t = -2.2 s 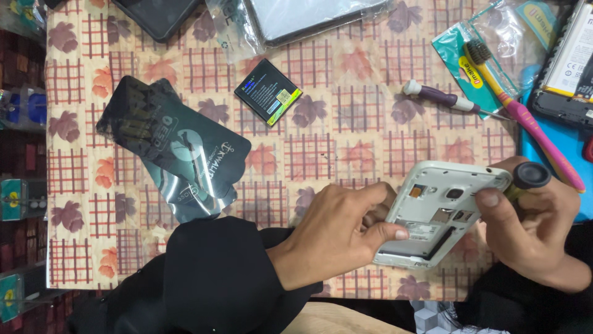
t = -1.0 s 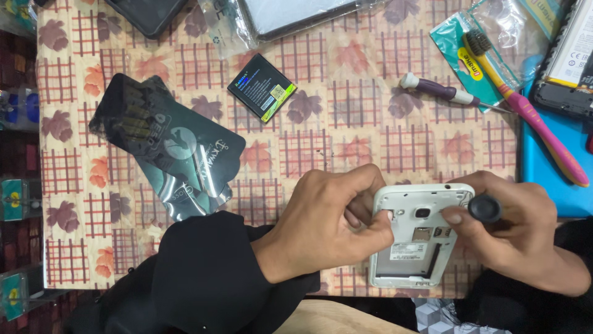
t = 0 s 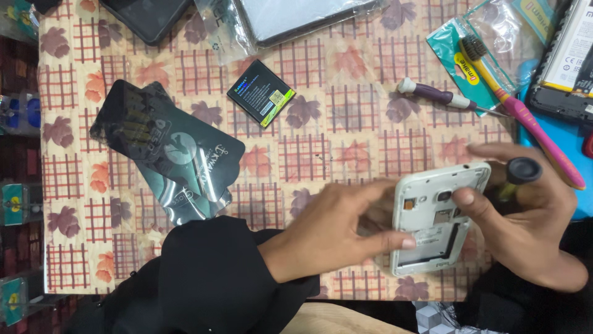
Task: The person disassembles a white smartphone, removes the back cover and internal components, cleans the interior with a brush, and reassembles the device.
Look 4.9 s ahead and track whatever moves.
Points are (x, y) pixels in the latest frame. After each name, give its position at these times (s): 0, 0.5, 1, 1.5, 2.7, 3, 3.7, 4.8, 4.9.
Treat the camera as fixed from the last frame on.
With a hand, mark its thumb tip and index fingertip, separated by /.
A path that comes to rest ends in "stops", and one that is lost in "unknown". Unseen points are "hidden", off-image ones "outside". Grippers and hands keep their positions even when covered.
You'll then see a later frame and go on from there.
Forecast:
white smartphone: (435, 218) (414, 186) (409, 182) (411, 184) (430, 189) (426, 150) (442, 154) stops
black and yellow screwdriver: (514, 181) (483, 195) (482, 189) (492, 196) (518, 182) (529, 157) (558, 161) (563, 164) (564, 164)
left hand: (407, 239)/(410, 201) (379, 202)/(377, 193) (376, 184)/(374, 122) (357, 186)/(385, 128) (370, 179)/(378, 130) (345, 151)/(350, 124) (364, 175)/(366, 120) (368, 182)/(363, 116) (368, 183)/(365, 116)
right hand: (459, 188)/(474, 154) (453, 229)/(446, 201) (453, 209)/(459, 196) (457, 216)/(462, 206) (484, 190)/(467, 174) (488, 182)/(481, 150) (500, 166)/(512, 151) (503, 173)/(520, 156) (504, 173)/(521, 154)

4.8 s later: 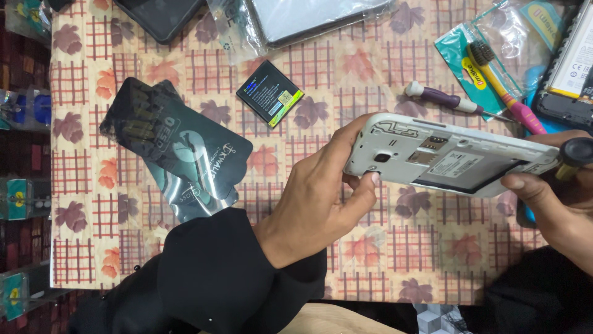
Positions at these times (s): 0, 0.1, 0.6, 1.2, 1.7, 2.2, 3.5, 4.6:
white smartphone: (447, 156) (447, 157) (456, 160) (448, 171) (451, 164) (447, 169) (435, 126) (415, 150)
black and yellow screwdriver: (570, 165) (570, 165) (580, 164) (568, 170) (572, 151) (567, 161) (542, 247) (451, 252)
left hand: (376, 179)/(372, 114) (376, 181)/(374, 114) (372, 185)/(385, 120) (375, 193)/(376, 144) (377, 194)/(381, 141) (370, 195)/(371, 144) (391, 192)/(387, 156) (408, 224)/(396, 172)
right hand: (509, 174)/(526, 157) (510, 174)/(527, 156) (511, 177)/(512, 152) (512, 185)/(528, 167) (513, 173)/(516, 148) (510, 188)/(520, 160) (474, 193)/(485, 186) (450, 223)/(429, 192)

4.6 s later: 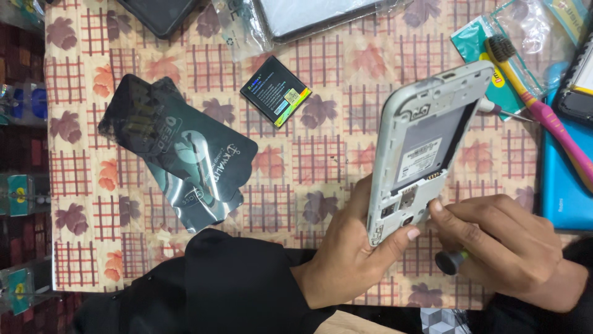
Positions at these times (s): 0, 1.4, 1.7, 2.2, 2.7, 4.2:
white smartphone: (422, 153) (426, 156) (441, 160) (457, 171) (403, 173) (356, 216)
black and yellow screwdriver: (456, 259) (475, 237) (489, 236) (505, 182) (499, 197) (503, 214)
left hand: (412, 231)/(401, 177) (412, 236)/(411, 192) (414, 240)/(412, 184) (416, 247)/(415, 190) (413, 250)/(420, 220) (382, 229)/(388, 188)
right hand: (455, 228)/(435, 198) (442, 204)/(447, 188) (443, 224)/(452, 192) (451, 205)/(462, 180) (435, 205)/(469, 201) (444, 216)/(452, 177)

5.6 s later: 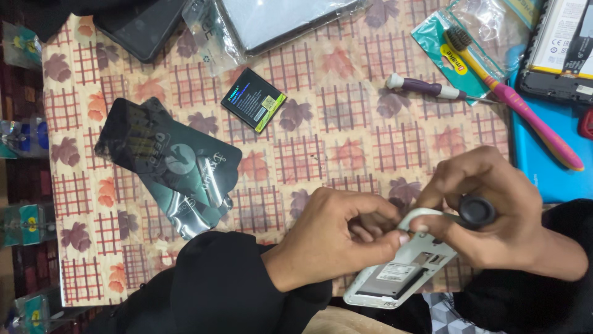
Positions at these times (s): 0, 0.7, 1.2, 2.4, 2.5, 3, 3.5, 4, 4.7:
white smartphone: (408, 260) (435, 229) (428, 237) (430, 239) (427, 239) (417, 186) (421, 196) (425, 197) (415, 198)
black and yellow screwdriver: (473, 210) (503, 202) (504, 217) (504, 232) (499, 229) (457, 156) (426, 166) (416, 175) (403, 181)
left hand: (398, 240)/(398, 224) (385, 221)/(383, 203) (380, 224)/(379, 204) (380, 227)/(380, 201) (381, 228)/(377, 205) (368, 192)/(361, 155) (364, 213)/(374, 205) (363, 211)/(377, 203) (363, 230)/(373, 220)
right hand: (423, 216)/(445, 183) (441, 221)/(443, 192) (436, 227)/(443, 193) (430, 243)/(427, 198) (426, 236)/(426, 193) (418, 176)/(419, 135) (421, 183)/(393, 144) (424, 176)/(391, 150) (415, 177)/(379, 161)

